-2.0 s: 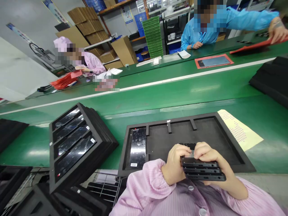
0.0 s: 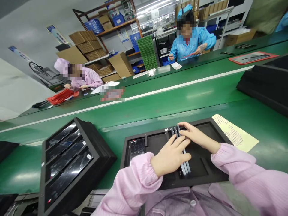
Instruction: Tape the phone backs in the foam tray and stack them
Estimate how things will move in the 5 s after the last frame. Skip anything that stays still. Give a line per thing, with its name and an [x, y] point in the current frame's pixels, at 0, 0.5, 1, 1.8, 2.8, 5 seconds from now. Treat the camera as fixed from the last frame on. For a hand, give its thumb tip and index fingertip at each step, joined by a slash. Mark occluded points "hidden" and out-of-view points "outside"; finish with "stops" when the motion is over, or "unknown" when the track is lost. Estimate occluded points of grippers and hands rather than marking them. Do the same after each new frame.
smartphone with gold camera rings: [184, 152] [185, 153] [183, 150] [184, 149] [182, 147] [182, 192]
left hand: [183, 154]/[189, 157] [174, 137]/[175, 128] [175, 137]/[175, 128] [177, 141]/[176, 128] [177, 143]/[174, 126] [185, 195]/[188, 176]
right hand: [179, 131]/[176, 126] [178, 133]/[174, 129] [178, 135]/[175, 130] [177, 135]/[175, 130] [179, 141]/[174, 128] [200, 215]/[187, 211]

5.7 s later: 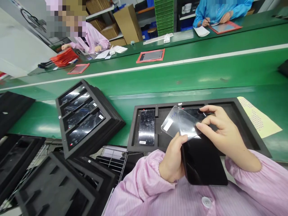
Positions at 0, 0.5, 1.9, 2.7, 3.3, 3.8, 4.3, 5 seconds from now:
smartphone with gold camera rings: [202, 147] [186, 150] [166, 125] stops
dark smartphone: hidden [206, 172] [181, 150] [184, 147] [205, 121] [203, 117] stops
dark smartphone: hidden hidden hidden hidden [167, 140] [192, 154] [187, 147] [189, 147]
left hand: [190, 135]/[193, 133] [174, 135]/[181, 137] [181, 162]/[184, 142] [174, 133]/[179, 131] [167, 138]/[165, 131] [198, 162]/[198, 150] [185, 151]/[182, 148] [178, 130]/[188, 132]
right hand: [199, 123]/[203, 131] [184, 126]/[190, 130] [181, 117]/[178, 122] [189, 125]/[194, 132] [209, 113]/[213, 121] [198, 116]/[192, 121] [210, 197]/[191, 190] [190, 124]/[195, 132]

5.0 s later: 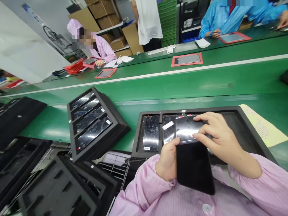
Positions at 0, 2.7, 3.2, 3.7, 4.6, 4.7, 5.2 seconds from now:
smartphone with taped back: [151, 133] [151, 133] [157, 134] [148, 134] [157, 133] stops
smartphone with gold camera rings: [169, 128] [169, 128] [169, 128] [169, 128] [178, 129] [174, 129] [181, 131]
dark smartphone: [207, 125] [207, 125] [207, 125] [207, 125] [219, 128] [210, 133] [206, 136]
dark smartphone: [194, 155] [222, 136] [234, 135] [248, 134] [237, 132] stops
long beige tape strip: hidden hidden hidden [146, 123] [153, 125] stops
short beige tape piece: hidden hidden hidden [150, 120] [156, 122] stops
left hand: [182, 137]/[193, 139] [141, 130]/[139, 127] [162, 140]/[158, 128] [144, 131]/[142, 121] [184, 137]/[184, 130] [174, 132]/[176, 129] [181, 139]/[184, 132]

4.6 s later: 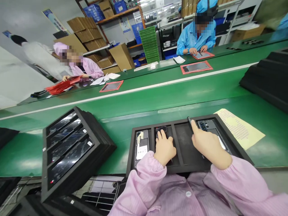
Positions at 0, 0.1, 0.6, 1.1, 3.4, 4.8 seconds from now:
dark smartphone: [196, 135] [190, 140] [164, 128] stops
long beige tape strip: [139, 139] [139, 139] [139, 139] [139, 139] [139, 139] [136, 147]
left hand: [170, 148]/[170, 140] [159, 144]/[162, 141] [168, 151]/[170, 143] [169, 152]/[171, 145] [146, 159]/[145, 150] [144, 156]/[144, 150]
right hand: [193, 135]/[191, 122] [190, 139]/[187, 129] [233, 143]/[231, 137] [238, 145]/[231, 140] unknown

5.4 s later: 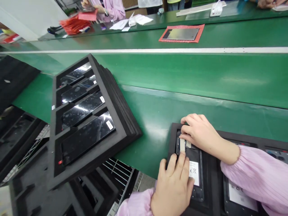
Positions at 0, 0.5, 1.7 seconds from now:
left hand: [193, 175]/[189, 158] [195, 175]/[190, 158] [208, 177]/[193, 150]
right hand: [180, 134]/[185, 134] [191, 131]/[190, 134] [194, 144]/[190, 145]

